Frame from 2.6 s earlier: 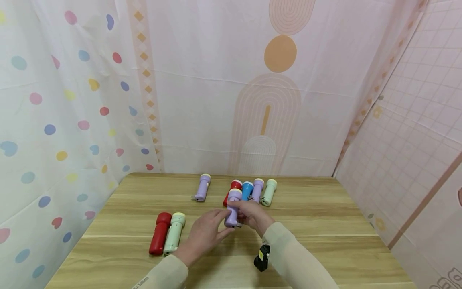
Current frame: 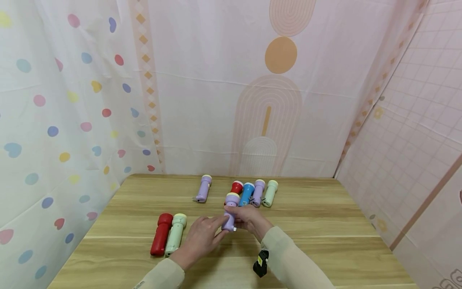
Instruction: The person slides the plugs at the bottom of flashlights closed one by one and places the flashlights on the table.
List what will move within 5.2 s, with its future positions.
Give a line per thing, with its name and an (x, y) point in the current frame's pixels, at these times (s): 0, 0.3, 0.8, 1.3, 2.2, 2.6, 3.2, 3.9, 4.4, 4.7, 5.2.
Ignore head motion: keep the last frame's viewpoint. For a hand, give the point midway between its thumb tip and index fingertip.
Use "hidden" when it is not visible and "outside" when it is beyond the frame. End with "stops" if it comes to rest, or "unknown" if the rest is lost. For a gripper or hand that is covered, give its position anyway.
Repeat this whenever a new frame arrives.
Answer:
lavender flashlight: (230, 212) (230, 212) (230, 212) (229, 214) (226, 216) (225, 218) (223, 221) (220, 225) (213, 228) (209, 230) (201, 232)
left hand: (218, 223) (218, 223) (217, 224) (216, 225) (208, 225) (200, 223) (186, 221) (169, 222) (168, 225) (168, 228) (167, 230)
right hand: (218, 209) (218, 209) (217, 209) (215, 210) (213, 211) (213, 213) (210, 216) (207, 220) (200, 224) (197, 226) (190, 229)

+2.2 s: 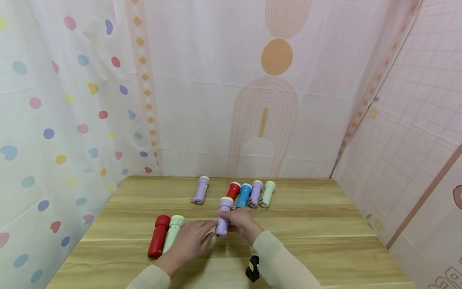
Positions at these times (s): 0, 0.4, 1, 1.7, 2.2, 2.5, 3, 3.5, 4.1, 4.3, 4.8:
lavender flashlight: (224, 217) (223, 219) (221, 222) (218, 226) (210, 229) (207, 231) (198, 234) (195, 235) (192, 236) (190, 235) (187, 234)
left hand: (206, 226) (198, 224) (184, 222) (167, 223) (165, 226) (165, 229) stops
right hand: (211, 213) (211, 214) (208, 217) (204, 221) (198, 225) (194, 228) (188, 230) (185, 231) (183, 230) (181, 229) (179, 231)

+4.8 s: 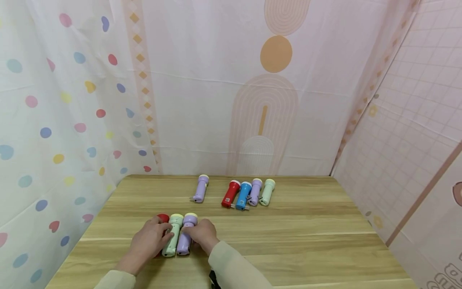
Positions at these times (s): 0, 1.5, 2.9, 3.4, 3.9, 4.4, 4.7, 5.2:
right hand: (179, 230) (185, 227) (225, 200) (246, 190) (260, 188) (264, 188) (262, 189) (258, 191)

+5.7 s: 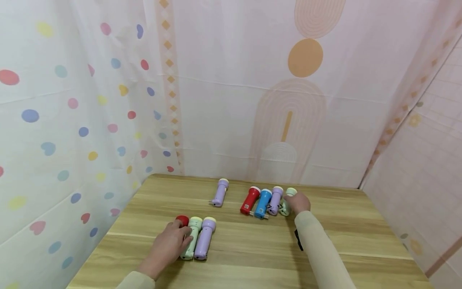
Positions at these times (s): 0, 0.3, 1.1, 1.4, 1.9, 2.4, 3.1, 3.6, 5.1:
pale green flashlight: (288, 201) (287, 201) (292, 203) (294, 204) (297, 205) (301, 206) (304, 208) (303, 208) (283, 208)
right hand: (277, 199) (275, 200) (280, 203) (284, 203) (288, 204) (293, 205) (292, 205) (291, 205) (271, 204)

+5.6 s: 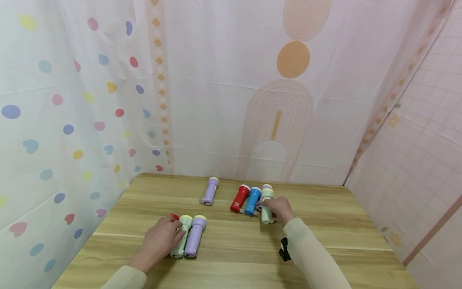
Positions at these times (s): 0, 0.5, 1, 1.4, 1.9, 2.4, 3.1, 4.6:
pale green flashlight: (267, 206) (261, 206) (259, 207) (258, 206) (254, 205) (246, 207) (240, 208) (233, 208)
left hand: (174, 229) (179, 226) (183, 225) (185, 226) (187, 227) (194, 225) (205, 222) (222, 222)
right hand: (256, 202) (249, 203) (247, 203) (246, 203) (242, 202) (235, 202) (228, 204) (220, 204)

